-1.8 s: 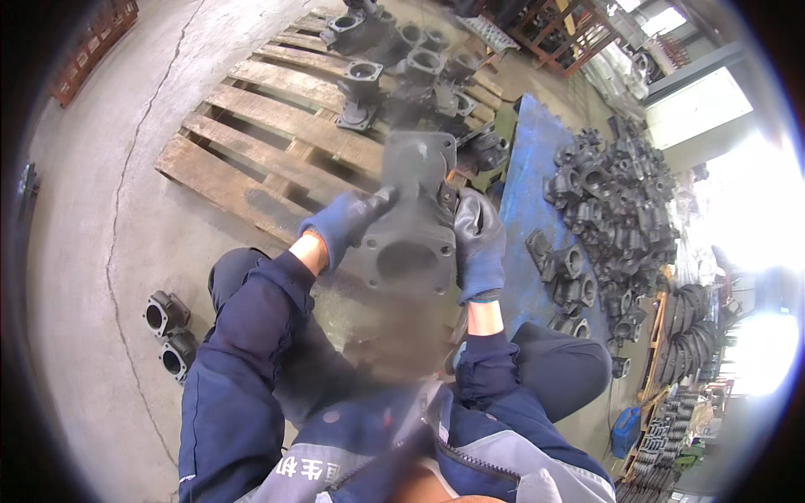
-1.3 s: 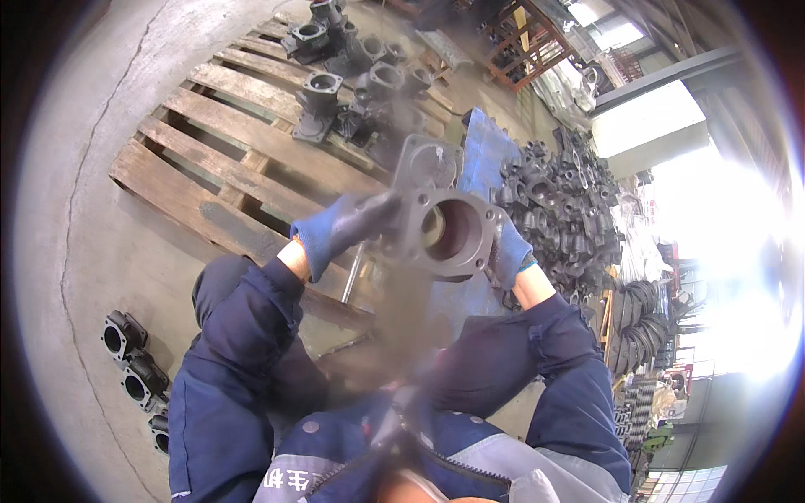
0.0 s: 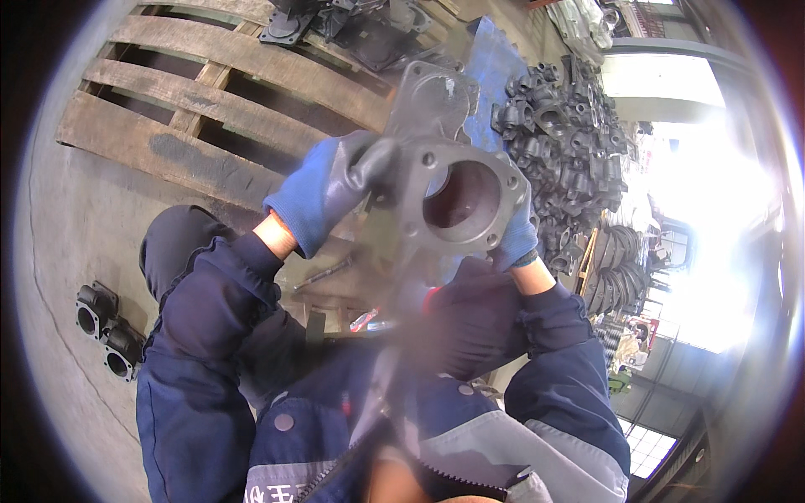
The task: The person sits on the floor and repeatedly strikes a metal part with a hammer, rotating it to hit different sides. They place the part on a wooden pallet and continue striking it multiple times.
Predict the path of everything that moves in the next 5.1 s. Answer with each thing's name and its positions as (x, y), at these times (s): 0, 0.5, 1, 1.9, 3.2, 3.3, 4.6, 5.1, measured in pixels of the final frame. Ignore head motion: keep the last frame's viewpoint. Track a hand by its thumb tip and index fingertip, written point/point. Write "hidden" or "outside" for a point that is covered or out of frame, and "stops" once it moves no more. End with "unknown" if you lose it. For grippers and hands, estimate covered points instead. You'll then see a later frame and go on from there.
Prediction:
dark cast-iron flanged housing: (443, 166) (440, 167) (429, 167) (429, 168) (414, 126) (406, 122) (343, 179) (375, 144)
steel gauge insert with square end: hidden hidden hidden hidden (474, 168) (475, 163) hidden (456, 170)
left hand: (391, 153)/(383, 159) (389, 157)/(382, 167) (375, 166)/(379, 158) (384, 145)/(374, 178) (333, 105)/(340, 97) (327, 109)/(330, 97) (343, 196)/(351, 149) (310, 104)/(330, 107)
right hand: (484, 170)/(477, 168) (483, 176)/(473, 166) (481, 166)/(466, 160) (480, 167)/(469, 164) (511, 164)/(469, 152) (524, 160)/(463, 140) (363, 281)/(402, 198) (438, 179)/(436, 163)

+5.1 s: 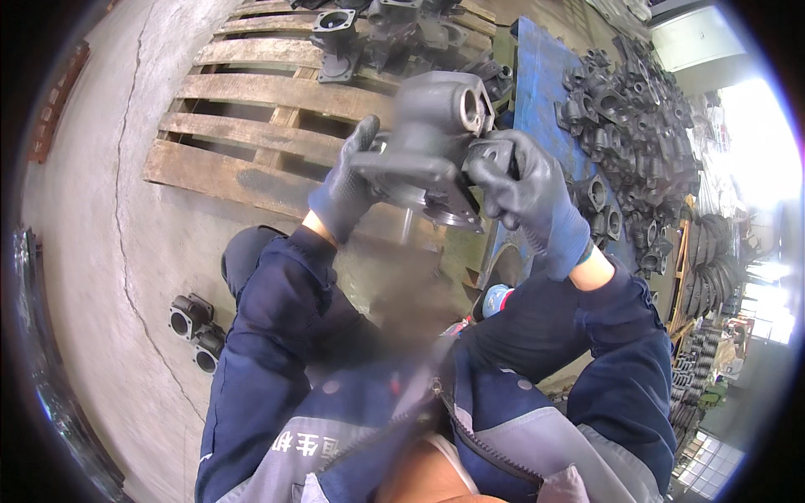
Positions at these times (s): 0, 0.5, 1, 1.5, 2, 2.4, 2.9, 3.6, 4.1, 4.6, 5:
dark cast-iron flanged housing: (428, 148) (416, 188) (360, 219) (346, 210) (347, 198) (343, 210) (339, 204) (323, 199) (325, 196) (397, 179) (392, 142)
steel gauge insert with square end: (492, 156) hidden hidden hidden hidden hidden (389, 210) hidden hidden hidden hidden
left hand: (370, 126)/(393, 127) (358, 130)/(358, 165) (339, 175)/(334, 180) (363, 236)/(358, 209) (320, 230)/(326, 223) (320, 240)/(320, 217) (311, 235)/(313, 222) (303, 229)/(310, 224) (303, 226)/(309, 222) (370, 203)/(367, 188) (361, 158)/(339, 137)
right hand: (473, 164)/(477, 155) (478, 164)/(474, 176) (398, 221)/(393, 227) (386, 218)/(381, 225) (390, 207)/(389, 199) (374, 199)/(363, 195) (392, 196)/(383, 198) (375, 169)/(376, 164) (336, 197)/(345, 187) (413, 167)/(412, 167) (390, 131)/(401, 135)

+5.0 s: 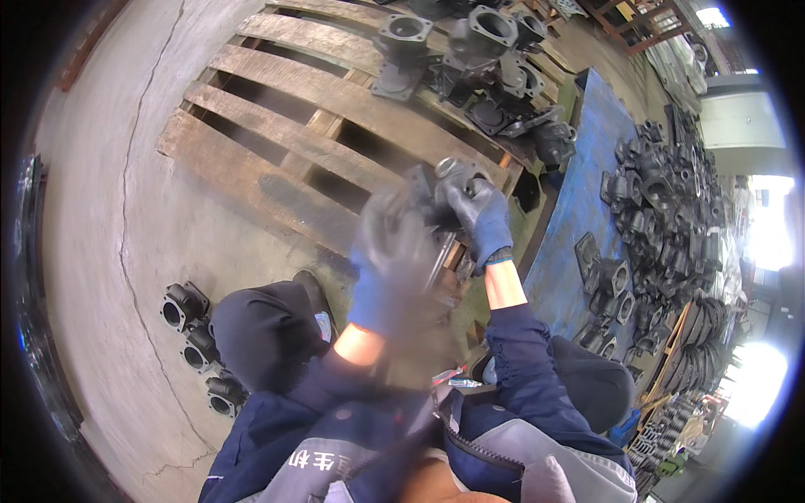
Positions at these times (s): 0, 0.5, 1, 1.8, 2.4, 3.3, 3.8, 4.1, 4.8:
dark cast-iron flanged housing: (443, 195) (360, 120) (361, 76) (369, 80) stops
dark cast-iron flanged housing: (602, 270) (602, 270) (602, 270) (602, 270) (570, 270) (412, 268) (386, 255) stops
left hand: (412, 222)/(393, 189) (372, 208)/(353, 173) (354, 204)/(338, 172) (386, 228)/(392, 205) (365, 225)/(364, 203) (273, 193)/(276, 175) (317, 219)/(313, 214) (354, 262)/(347, 252) (340, 275)/(342, 251)
right hand: (445, 185)/(454, 188) (335, 103)/(363, 89) (374, 83)/(372, 77) (602, 280)/(606, 273) (557, 269)/(570, 265) (428, 224)/(421, 225) (376, 281)/(382, 268) (449, 213)/(449, 217) (410, 253)/(415, 256)

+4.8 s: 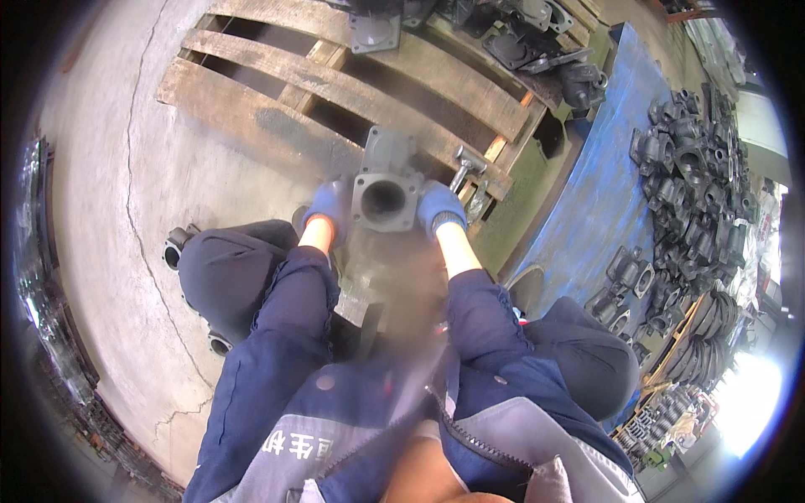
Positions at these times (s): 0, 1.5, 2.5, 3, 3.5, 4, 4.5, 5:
dark cast-iron flanged housing: (386, 185) (395, 184) (394, 178) (153, 226) (207, 360) stops
left hand: (343, 211)/(346, 186) (358, 175)/(355, 182) (382, 161)/(380, 149) (161, 212)/(156, 207) (212, 347)/(218, 349) (154, 317)/(131, 323) (290, 80)/(296, 53) (298, 105)/(296, 85)
right hand: (416, 189)/(423, 193) (454, 194)/(449, 186) (493, 120)/(491, 117) (497, 133)/(494, 134) (493, 145)/(489, 153) (678, 92)/(655, 87) (646, 320)/(645, 319) (610, 297)/(609, 306)

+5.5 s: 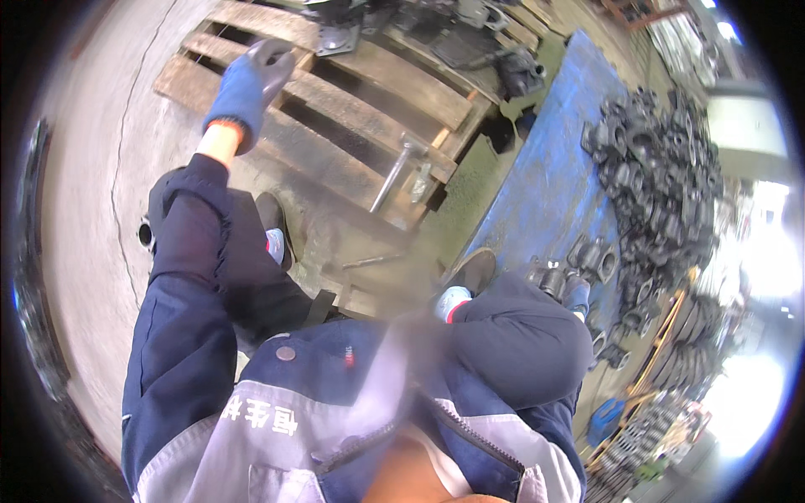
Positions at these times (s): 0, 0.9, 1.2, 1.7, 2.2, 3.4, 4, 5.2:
dark cast-iron flanged housing: (552, 282) (327, 141) (348, 154) (355, 153) (370, 98) (424, 156) (431, 154) (405, 153)
left hand: (288, 58)/(283, 50) (274, 96)/(277, 99) (311, 173)/(308, 177) (317, 165)/(314, 166) (332, 79)/(317, 116) (376, 123)/(384, 139) (374, 124)/(389, 147) (387, 118)/(390, 160)
right hand: (570, 280)/(565, 283) (339, 172)/(343, 169) (395, 131)/(398, 137) (390, 159)/(387, 159) (418, 117)/(430, 106) (484, 176)/(477, 162) (514, 181)/(504, 173) (505, 153)/(500, 166)

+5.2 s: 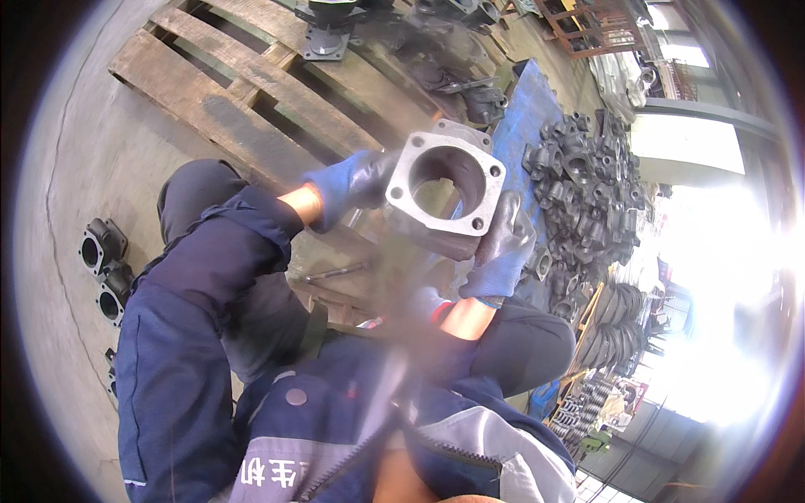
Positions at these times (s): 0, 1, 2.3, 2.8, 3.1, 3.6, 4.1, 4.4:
dark cast-iron flanged housing: (444, 189) (453, 168) (384, 147) (381, 158) (398, 150) (377, 145) (335, 175) (318, 188)
left hand: (424, 152)/(407, 187) (406, 147)/(402, 142) (336, 134)/(349, 112) (368, 182)/(392, 152) (371, 170)/(399, 138) (325, 152)/(335, 112) (301, 108)/(300, 120) (307, 143)/(296, 137)
right hand: (507, 191)/(495, 198) (508, 194)/(494, 191) (411, 193)/(463, 161) (361, 217)/(456, 182) (379, 204)/(445, 177) (424, 175)/(430, 160) (389, 178)/(390, 186) (354, 197)/(359, 203)

